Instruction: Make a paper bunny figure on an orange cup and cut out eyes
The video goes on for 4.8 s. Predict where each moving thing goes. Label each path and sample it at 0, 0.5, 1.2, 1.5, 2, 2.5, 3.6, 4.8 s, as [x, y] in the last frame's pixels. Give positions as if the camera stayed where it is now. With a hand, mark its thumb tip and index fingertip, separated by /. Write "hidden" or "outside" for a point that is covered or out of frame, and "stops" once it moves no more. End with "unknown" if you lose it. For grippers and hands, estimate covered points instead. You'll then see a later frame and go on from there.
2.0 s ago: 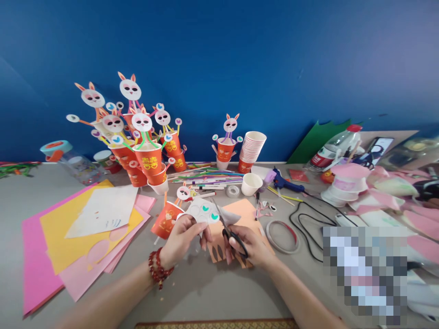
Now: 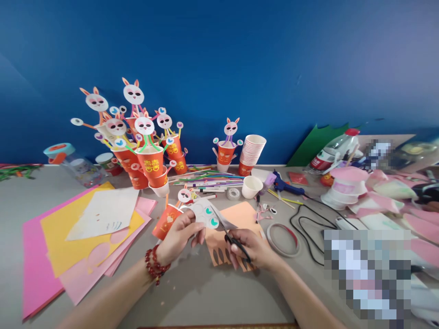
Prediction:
left hand: [206, 221]/[206, 223] [204, 218]/[206, 216] [203, 218]/[204, 214] [201, 217]/[200, 215] [199, 215]/[195, 212] [200, 212]/[198, 208] [204, 216]/[205, 229] [204, 216]/[204, 231]

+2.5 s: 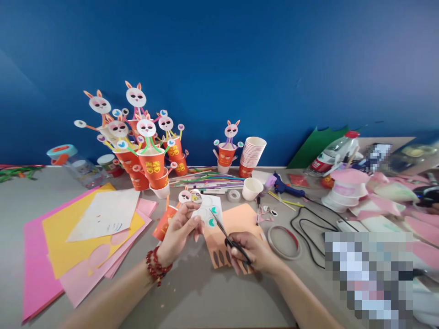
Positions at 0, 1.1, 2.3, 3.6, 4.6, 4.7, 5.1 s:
white paper with teal hearts: [209, 211] [208, 212] [210, 211] [212, 213] [217, 208] [217, 207] [219, 213]
left hand: [200, 214]/[199, 209] [204, 217]/[205, 230] [205, 217]/[205, 233] [203, 215]/[202, 227] [205, 218]/[206, 225] [206, 217]/[206, 225] [206, 220]/[206, 231]

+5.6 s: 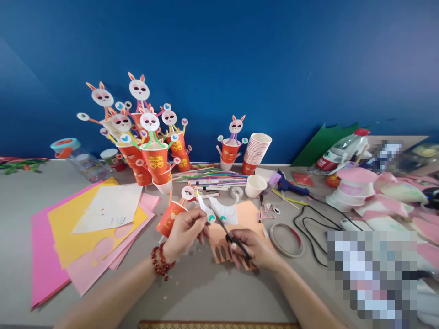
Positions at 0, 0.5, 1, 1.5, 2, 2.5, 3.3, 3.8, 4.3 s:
white paper with teal hearts: [222, 212] [221, 212] [221, 213] [220, 212] [218, 209] [218, 210] [217, 209] [215, 206] [215, 203]

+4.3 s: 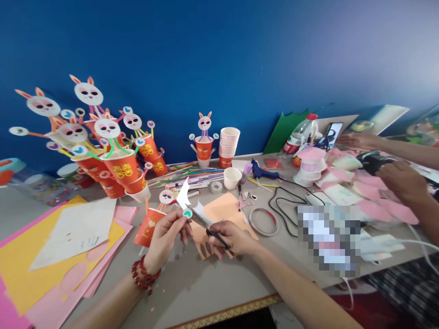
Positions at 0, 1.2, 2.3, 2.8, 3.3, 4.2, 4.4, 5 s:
white paper with teal hearts: [191, 203] [185, 200] stops

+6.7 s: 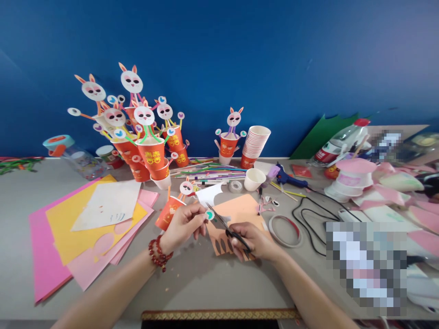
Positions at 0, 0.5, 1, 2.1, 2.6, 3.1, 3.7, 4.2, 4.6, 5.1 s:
black-handled scissors: [230, 232] [230, 232] [242, 211] [245, 212] [244, 209] [255, 206] [254, 206] [260, 203] [240, 219] [241, 220]
white paper with teal hearts: [209, 195] [208, 195] hidden [216, 209] [205, 211] [223, 199] [229, 221] [230, 212] [223, 187] [229, 204]
round paper cutout with teal heart: [210, 215] [209, 215] [210, 214] [216, 232] stops
left hand: [209, 214]/[205, 224] [208, 215]/[205, 224] [209, 213]/[207, 222] [209, 207]/[218, 200] [206, 201]/[211, 200] [214, 204]/[211, 204] [222, 221]/[221, 213] [222, 206]/[219, 212] [215, 188]/[215, 193] [223, 200]/[222, 206]
right hand: [230, 239]/[236, 245] [229, 239]/[235, 246] [239, 213]/[238, 220] [239, 214]/[238, 213] [239, 214]/[237, 213] [239, 214]/[241, 211] [240, 218]/[243, 214] [249, 210]/[252, 205] [240, 230]/[238, 233] [245, 228]/[237, 233]

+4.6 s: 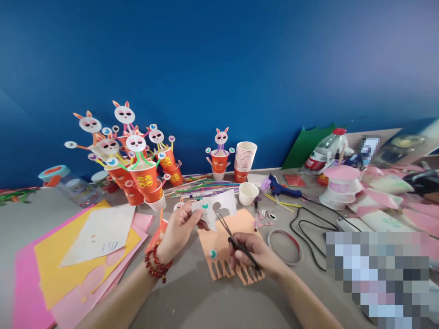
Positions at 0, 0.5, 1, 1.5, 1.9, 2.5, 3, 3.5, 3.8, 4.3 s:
white paper with teal hearts: [214, 207] [220, 224] [224, 227] [223, 226] [223, 226] [223, 226] [222, 226] [219, 227] stops
left hand: [206, 209]/[207, 213] [214, 220]/[214, 226] [220, 225]/[222, 229] [220, 224]/[222, 229] [219, 223]/[222, 229] [220, 223]/[221, 231] [219, 223]/[220, 230] [219, 224]/[222, 227] stops

